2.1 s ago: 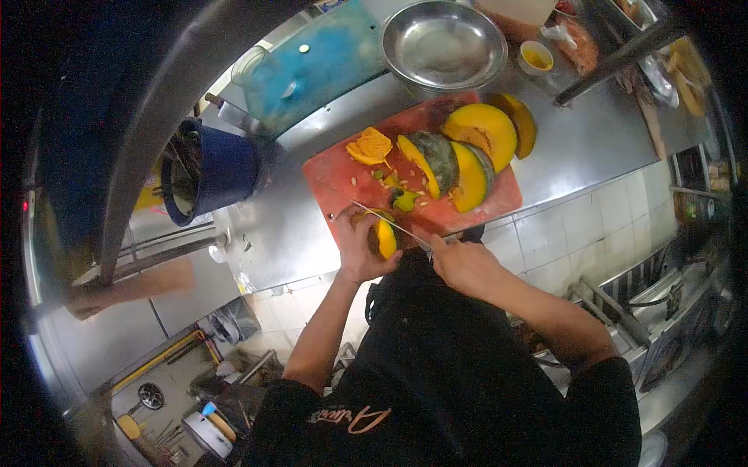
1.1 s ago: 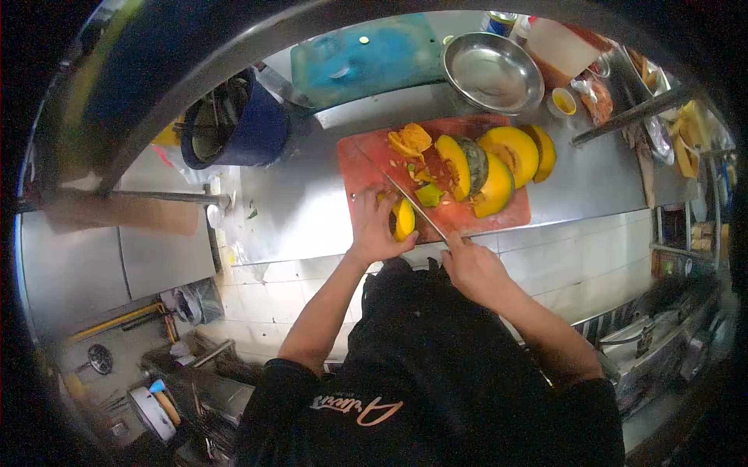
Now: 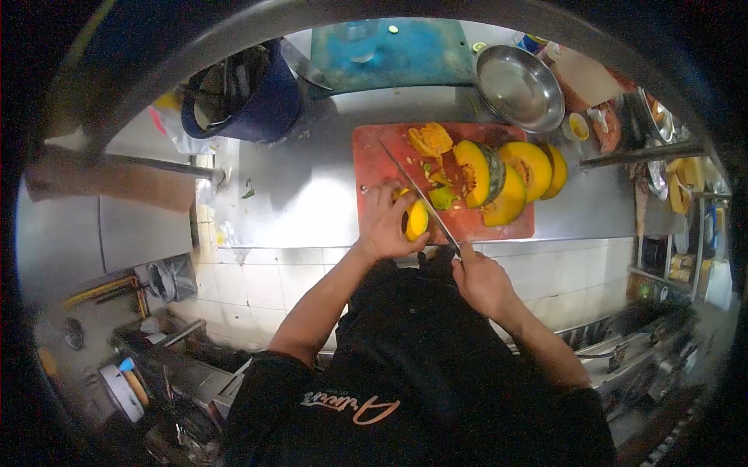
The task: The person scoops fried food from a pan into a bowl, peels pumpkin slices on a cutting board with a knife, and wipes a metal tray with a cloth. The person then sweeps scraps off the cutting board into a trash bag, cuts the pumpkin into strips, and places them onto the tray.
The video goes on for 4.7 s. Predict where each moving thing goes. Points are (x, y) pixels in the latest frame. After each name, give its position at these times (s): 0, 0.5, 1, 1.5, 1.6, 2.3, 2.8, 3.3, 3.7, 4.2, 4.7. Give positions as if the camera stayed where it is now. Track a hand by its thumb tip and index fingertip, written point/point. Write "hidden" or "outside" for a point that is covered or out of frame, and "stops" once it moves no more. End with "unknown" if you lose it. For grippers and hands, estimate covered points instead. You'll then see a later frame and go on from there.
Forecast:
large kitchen knife with brown handle: (425, 201) (424, 194) (430, 191) (424, 198) (424, 197) (418, 195) (425, 179) (434, 190) stops
crescent-shaped pumpkin slice: (416, 217) (417, 217) (408, 206) (408, 210) (408, 210) (408, 208) (398, 204) stops
left hand: (424, 233)/(414, 193) (423, 232)/(413, 194) (417, 222)/(401, 188) (416, 224)/(402, 189) (416, 224)/(402, 188) (413, 222)/(403, 187) (351, 256)/(335, 236) (364, 336)/(360, 332) (382, 334)/(378, 331) (395, 344)/(391, 343) (442, 373)/(438, 370)
right hand: (455, 265)/(464, 251) (446, 252)/(452, 244) (448, 243)/(453, 235) (453, 260)/(461, 250) (452, 261)/(461, 251) (437, 242)/(442, 232) (456, 252)/(457, 238) (486, 313)/(475, 301) (517, 318)/(510, 314) (519, 336)/(512, 331) (554, 314)/(547, 310)

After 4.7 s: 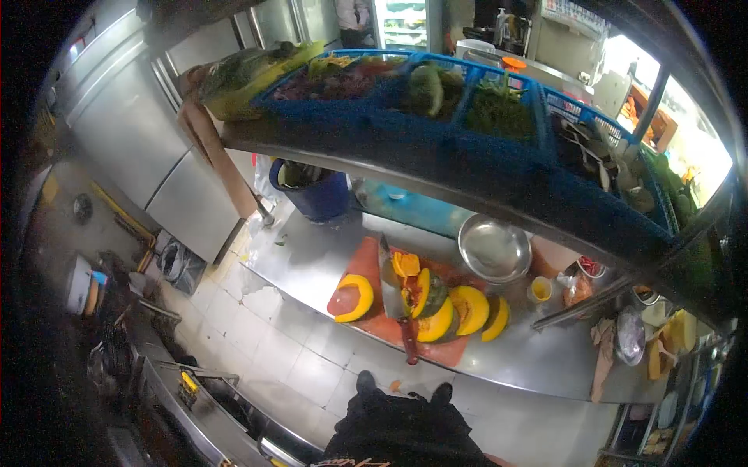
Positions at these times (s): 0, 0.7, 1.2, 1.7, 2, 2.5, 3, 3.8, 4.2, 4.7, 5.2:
large kitchen knife with brown handle: (396, 301) (396, 301) (396, 301) (396, 301) (396, 301) (396, 301) (396, 301) (417, 314) (412, 320) (409, 328) (410, 330)
crescent-shaped pumpkin slice: (363, 294) (363, 294) (363, 294) (363, 294) (363, 294) (376, 316) (396, 334) (392, 331) (391, 332) (365, 315) (377, 337)
left hand: (337, 449)/(336, 447) (394, 451)/(386, 449) (341, 365)/(339, 358) (326, 288)/(324, 284) (348, 289)/(336, 284) (372, 331)/(358, 321) (399, 341)/(379, 329) (398, 343)/(379, 315) (376, 330)/(366, 316) (364, 326)/(358, 310) (376, 349)/(367, 327)
right hand: (470, 452)/(466, 447) (517, 436)/(516, 434) (507, 421)/(509, 414) (466, 388)/(469, 377) (480, 391)/(483, 381) (481, 373)/(482, 360) (449, 380)/(447, 357) (428, 357)/(437, 337) (431, 358)/(440, 344) (424, 370)/(429, 352) (426, 371)/(431, 358)

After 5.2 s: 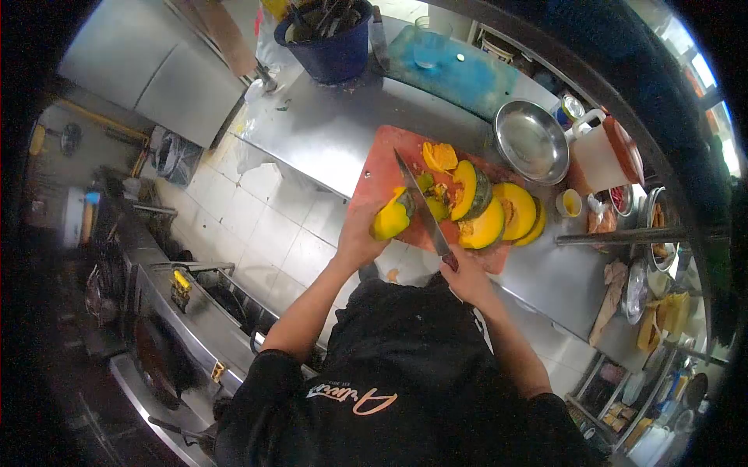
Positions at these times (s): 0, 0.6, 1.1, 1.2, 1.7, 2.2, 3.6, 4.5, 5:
large kitchen knife with brown handle: (427, 215) (410, 216) (363, 252) (370, 248) (354, 246) (365, 226) (389, 214) (342, 233) (378, 220)
crescent-shaped pumpkin slice: (393, 217) (391, 223) (396, 223) (397, 221) (390, 224) (387, 220) (378, 234) (379, 226) (369, 229)
left hand: (388, 233)/(381, 204) (402, 238)/(387, 215) (403, 238)/(391, 219) (404, 238)/(392, 216) (399, 239)/(389, 216) (392, 240)/(383, 217) (385, 246)/(376, 225) (381, 248)/(371, 223) (376, 243)/(367, 222)
right hand: (442, 267)/(449, 251) (445, 266)/(445, 238) (446, 289)/(437, 254) (448, 281)/(441, 248) (435, 289)/(429, 258) (434, 278)/(427, 248) (439, 260)/(434, 230) (419, 275)/(414, 248) (422, 266)/(417, 238)

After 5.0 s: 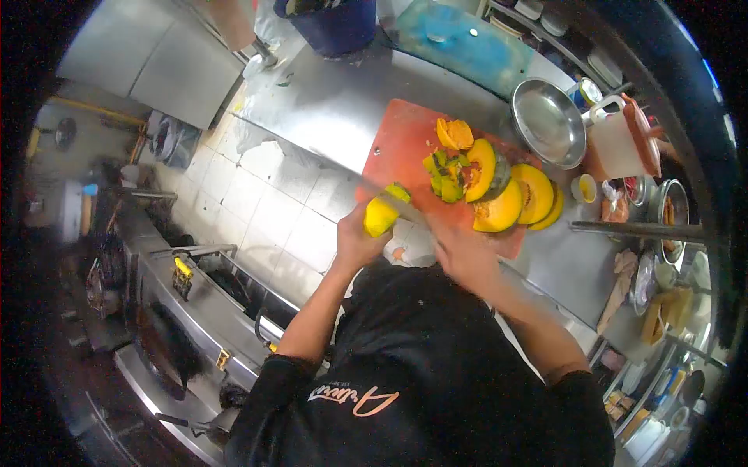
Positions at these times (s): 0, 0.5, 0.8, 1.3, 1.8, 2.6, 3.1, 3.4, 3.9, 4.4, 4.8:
large kitchen knife with brown handle: (392, 202) (410, 200) (415, 205) (395, 205) (364, 210) (371, 200) (421, 170) (417, 198) (419, 198) (422, 182) (422, 186)
crescent-shaped pumpkin slice: (383, 212) (379, 214) (383, 214) (377, 216) (381, 212) (374, 215) (359, 203) (357, 207) (303, 193) (328, 187) (360, 174)
left hand: (389, 226)/(379, 203) (386, 226)/(375, 206) (384, 228)/(374, 208) (383, 225)/(371, 205) (385, 227)/(373, 209) (383, 228)/(371, 214) (362, 215)/(366, 209) (360, 215)/(368, 213) (301, 204)/(321, 196) (326, 199)/(341, 189) (350, 192)/(357, 182)
right hand: (439, 251)/(434, 221) (450, 245)/(446, 219) (446, 247)/(443, 221) (442, 249)/(438, 224) (433, 247)/(429, 226) (431, 249)/(430, 226) (448, 238)/(454, 229) (441, 244)/(448, 234) (447, 242)/(449, 231) (455, 231)/(451, 213) (464, 242)/(468, 219)

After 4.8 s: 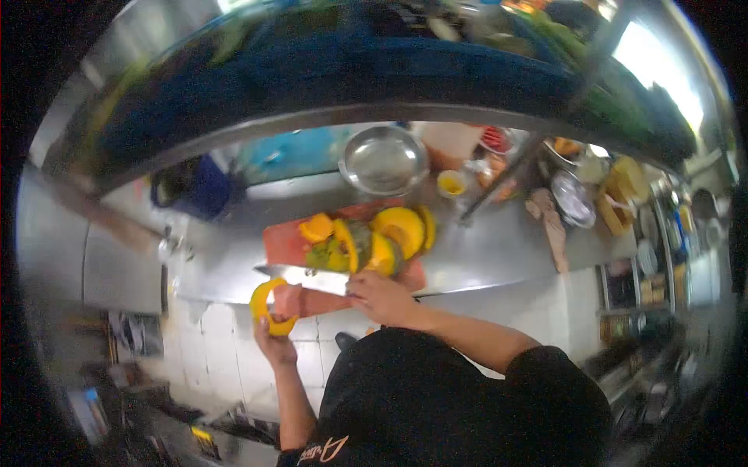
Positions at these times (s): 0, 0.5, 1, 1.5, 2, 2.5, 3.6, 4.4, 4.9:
large kitchen knife with brown handle: (321, 280) (337, 286) stops
crescent-shaped pumpkin slice: (262, 302) (326, 266) (337, 271) (406, 308) (555, 252) (540, 228) (531, 231) stops
left hand: (261, 319)/(265, 309) (324, 290)/(323, 280) (345, 297)/(340, 287) (419, 324)/(405, 307) (557, 265)/(551, 257) (538, 234)/(539, 233) (536, 239)/(530, 240) stops
right hand: (359, 306)/(351, 288) (413, 294)/(406, 276) (475, 300)/(468, 287) (498, 329)/(490, 315) (586, 278)/(584, 278) (594, 259)/(597, 260) (601, 231)/(601, 241) stops

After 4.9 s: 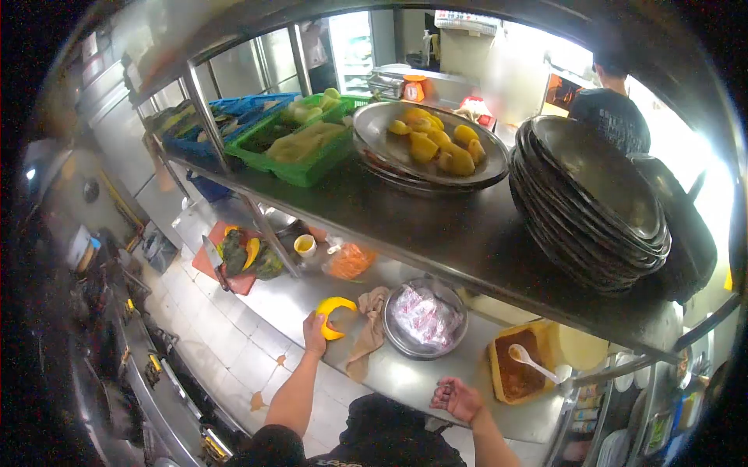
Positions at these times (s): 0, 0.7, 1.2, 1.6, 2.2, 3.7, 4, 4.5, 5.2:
rectangular metal tray: (683, 215) (683, 215) (681, 207) (684, 218) (678, 214) (659, 382) outside (645, 442) (614, 404)
right hand: (456, 381)/(441, 384) (682, 354)/(702, 323) (673, 276)/(680, 241) (672, 257)/(671, 221) (698, 255)/(700, 242) unknown

